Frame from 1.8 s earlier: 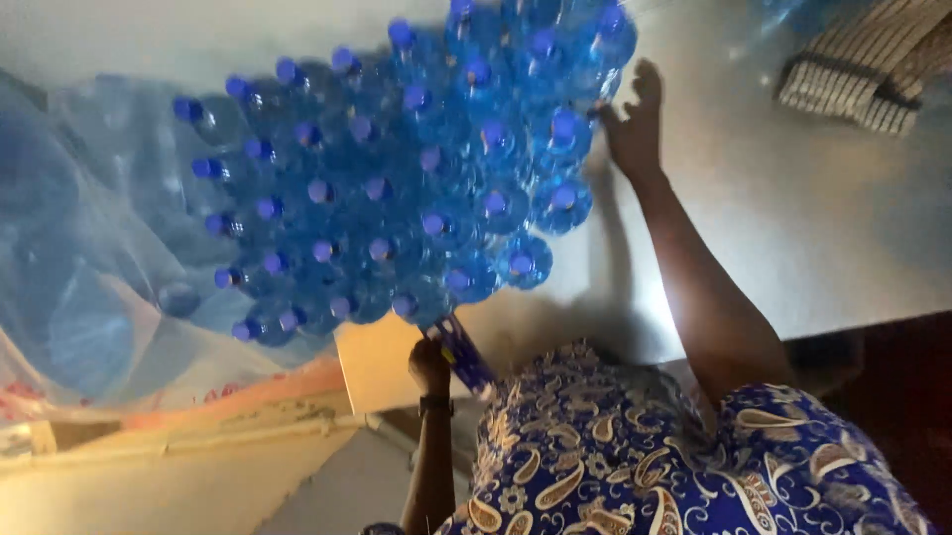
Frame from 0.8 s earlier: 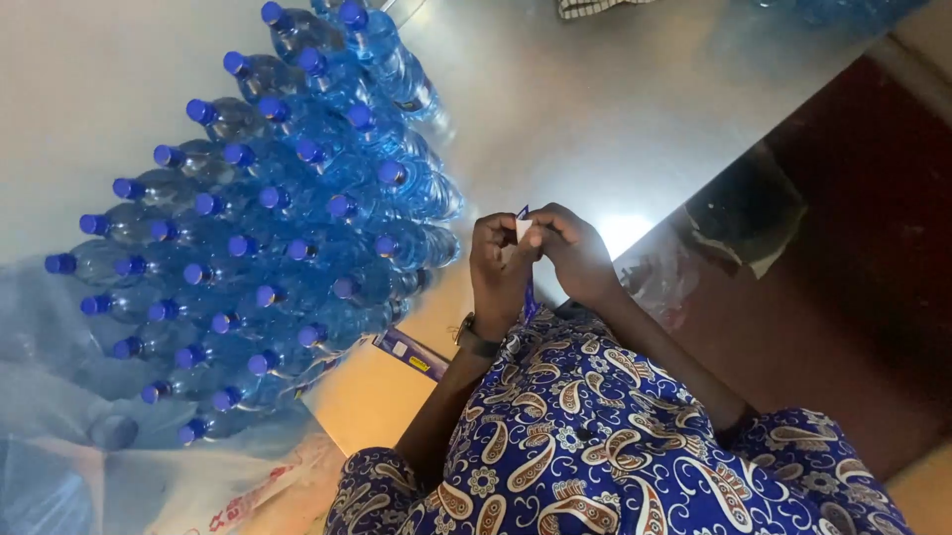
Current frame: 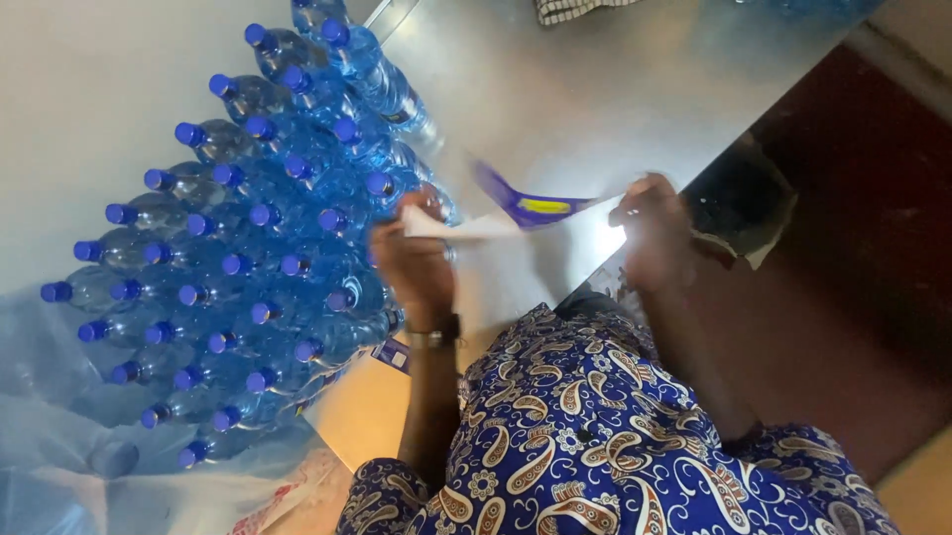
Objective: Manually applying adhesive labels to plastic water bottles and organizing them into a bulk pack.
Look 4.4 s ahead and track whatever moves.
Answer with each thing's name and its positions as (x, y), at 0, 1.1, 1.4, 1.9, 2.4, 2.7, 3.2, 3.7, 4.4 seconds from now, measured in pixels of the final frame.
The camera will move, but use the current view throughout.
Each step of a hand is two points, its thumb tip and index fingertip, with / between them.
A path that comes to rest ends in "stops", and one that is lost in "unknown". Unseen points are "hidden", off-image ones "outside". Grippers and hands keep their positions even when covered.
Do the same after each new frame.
clear water bottle with blue cap: hidden hidden hidden hidden hidden hidden hidden (622, 79) (604, 179)
purple label with yellow logo: (535, 205) (599, 227) (592, 185) (578, 121) (588, 139) (632, 153) (724, 174) (659, 226) (572, 215)
white backing paper strip: (461, 227) (540, 297) (500, 245) (557, 238) (697, 279) hidden hidden hidden hidden
white backing paper strip: hidden hidden (763, 215) (577, 319) hidden hidden hidden hidden hidden
left hand: (399, 212)/(409, 208) (581, 226)/(590, 218) (464, 170)/(465, 167) (545, 165)/(547, 161) (581, 203)/(568, 175) (636, 240)/(637, 206) (642, 113)/(641, 73) (640, 63)/(608, 34) (600, 219)/(585, 205)
right hand: (639, 193)/(638, 194) (635, 221)/(629, 209) (877, 219)/(878, 212) (583, 285)/(570, 284) (689, 298)/(694, 297) (662, 255)/(653, 247) (768, 221)/(778, 221) (744, 228)/(748, 226) (628, 226)/(622, 227)

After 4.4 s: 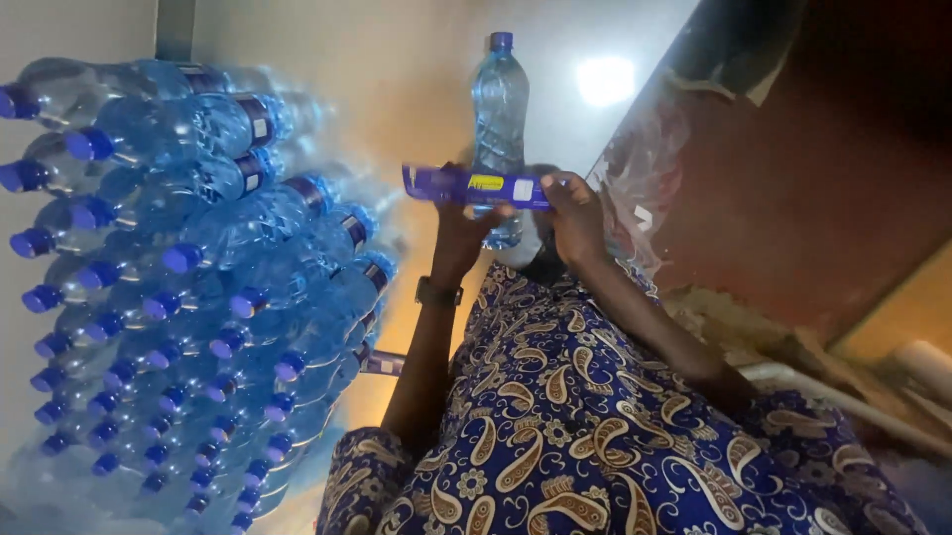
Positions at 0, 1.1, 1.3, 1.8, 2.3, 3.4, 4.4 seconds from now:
clear water bottle with blue cap: (500, 134) (494, 140) (494, 142) (478, 153) (472, 158) (441, 201) (247, 173)
purple label with yellow logo: (479, 186) (482, 209) (481, 209) (473, 215) (463, 215) (460, 279) hidden
left hand: (508, 187)/(489, 172) (467, 191)/(463, 182) (465, 197)/(462, 189) (452, 205)/(458, 205) (444, 208)/(452, 214) (452, 280)/(424, 223) (418, 352)/(421, 359)
right hand: (547, 175)/(543, 175) (540, 188)/(538, 190) (531, 193)/(529, 187) (517, 188)/(504, 181) (478, 147)/(489, 133) (456, 180)/(407, 174) (393, 160)/(377, 116)

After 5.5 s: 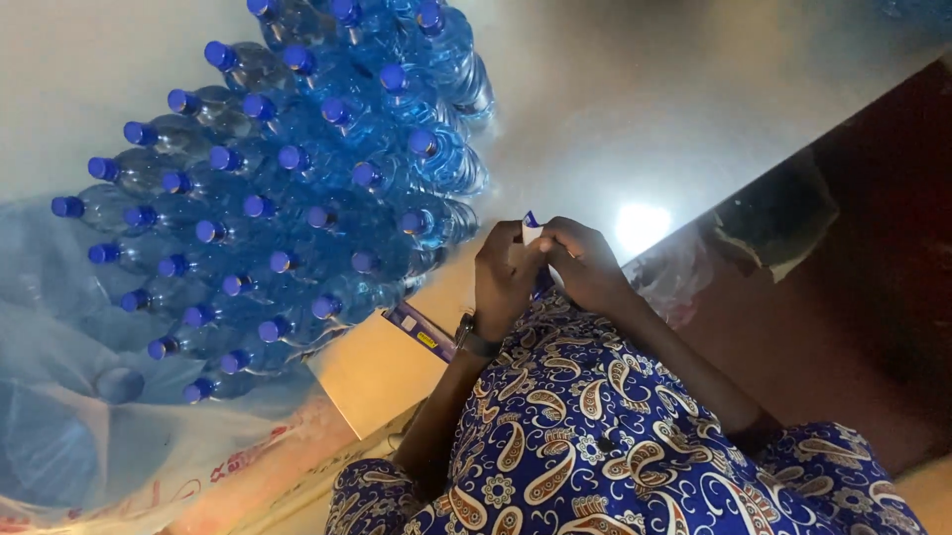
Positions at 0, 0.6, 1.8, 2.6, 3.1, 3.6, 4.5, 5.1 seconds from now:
purple label with yellow logo: (535, 245) (550, 253) (568, 276) (638, 251) (570, 211) (582, 97) (640, 137) (788, 190)
white backing paper strip: (531, 235) (543, 241) (547, 220) (591, 304) (601, 323) (501, 186) hidden hidden
white backing paper strip: hidden hidden hidden hidden (650, 239) (890, 288) hidden hidden
left hand: (544, 237)/(531, 232) (541, 234)/(544, 249) (522, 200)/(520, 207) (647, 235)/(652, 222) (617, 229)/(622, 221) (488, 139)/(489, 136) (626, 215)/(629, 200) (725, 135)/(742, 100)
right hand: (539, 235)/(537, 252) (559, 249)/(554, 258) (637, 239)/(633, 249) (683, 241)/(676, 245) (674, 237)/(664, 228) (916, 355)/(934, 351) (650, 293)/(647, 289) (812, 238)/(831, 234)

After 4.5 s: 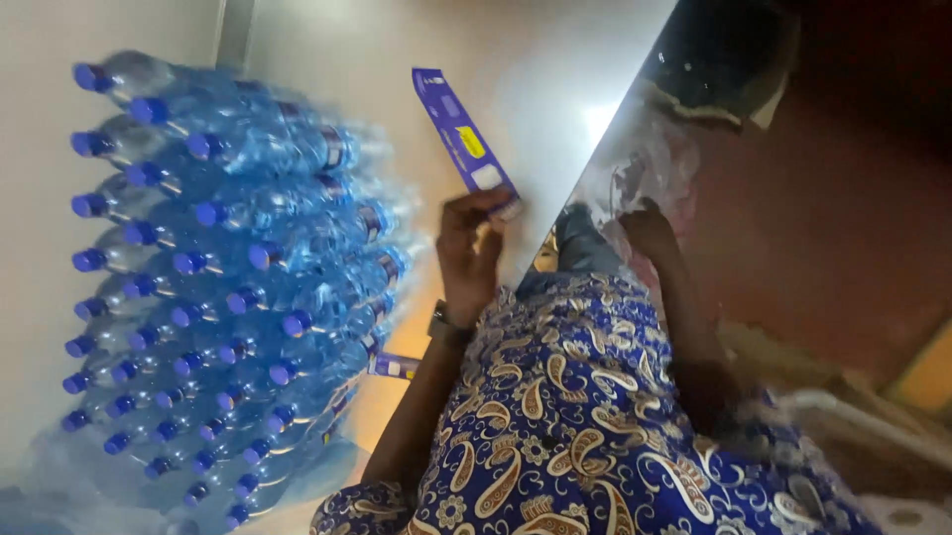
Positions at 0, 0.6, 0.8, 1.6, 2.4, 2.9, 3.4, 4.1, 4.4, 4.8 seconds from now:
clear water bottle with blue cap: hidden hidden outside (505, 74) (509, 153) (511, 153) (511, 153) (486, 172) (491, 179) (494, 174)
purple label with yellow logo: (466, 141) (682, 77) (770, 70) (577, 169) (493, 218) (494, 215) (493, 215) (480, 224) (474, 229) (484, 234)
left hand: (493, 219)/(491, 202) (585, 61)/(581, 17) outside (527, 78)/(484, 72) (482, 207)/(479, 211) (483, 206)/(478, 205) (484, 199)/(480, 202) (463, 225)/(472, 231) (459, 220)/(464, 226) (471, 216)/(463, 220)
right hand: (625, 222)/(622, 218) (729, 116)/(747, 102) (822, 136)/(843, 123) (658, 145)/(664, 136) (546, 204)/(547, 206) (546, 204)/(547, 204) (542, 204)/(545, 203) (502, 223)/(503, 206) (510, 168)/(511, 167) (484, 165)/(497, 157)

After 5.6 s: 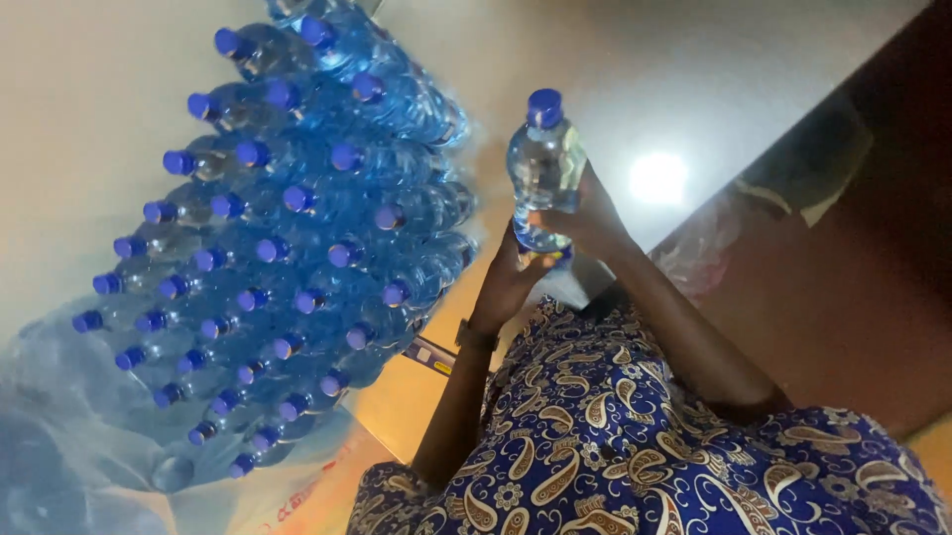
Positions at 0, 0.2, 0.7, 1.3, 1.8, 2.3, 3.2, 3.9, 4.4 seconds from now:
clear water bottle with blue cap: (546, 178) (507, 170) (439, 158) stops
purple label with yellow logo: hidden hidden (457, 366) (462, 332) (519, 272) (562, 263) (618, 276) (608, 261) (605, 116)
white backing paper strip: hidden hidden hidden hidden (512, 260) (546, 275) (592, 270) (543, 280) (589, 260)
white backing paper strip: hidden hidden hidden hidden hidden hidden hidden (752, 251) (617, 345)
left hand: (557, 257)/(524, 220) (518, 290)/(486, 274) (434, 349)/(442, 376) (471, 332)/(455, 317) (512, 264)/(505, 247) (570, 278)/(540, 260) (624, 292)/(606, 229) (524, 237)/(537, 228) (579, 195)/(577, 186)
right hand: (528, 221)/(544, 152) (487, 205)/(517, 134) (422, 188)/(445, 122) (492, 321)/(491, 302) (523, 267)/(514, 265) (568, 273)/(571, 266) (664, 289)/(654, 275) (800, 258)/(794, 263) (639, 314)/(617, 314)

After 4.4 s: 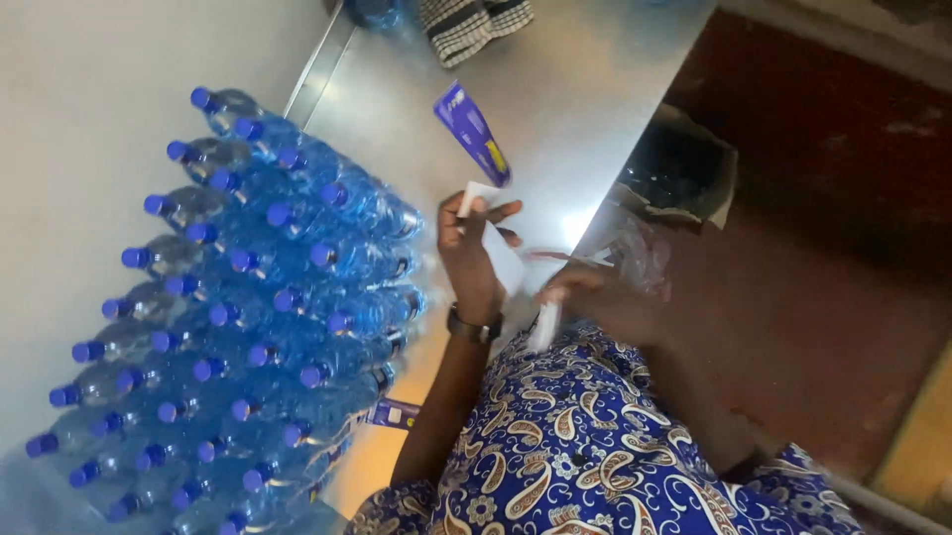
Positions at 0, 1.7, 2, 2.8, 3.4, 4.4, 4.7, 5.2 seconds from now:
clear water bottle with blue cap: hidden (647, 20) (548, 130) (538, 180) (535, 187) (508, 198) (515, 203) (524, 183)
purple label with yellow logo: (474, 137) (668, 172) (587, 171) (517, 223) (516, 227) (491, 241) (490, 242) (520, 238)
left hand: (475, 201)/(473, 195) outside (571, 142)/(541, 114) (509, 220)/(499, 211) (505, 226)/(494, 216) (495, 248)/(493, 239) (482, 236)/(480, 233) (484, 226)/(488, 232)
right hand: (553, 284)/(539, 294) (744, 193)/(751, 188) (652, 177)/(657, 172) (567, 216)/(565, 222) (565, 216)/(564, 224) (524, 250)/(512, 245) (496, 195)/(500, 196) (546, 148)/(500, 153)

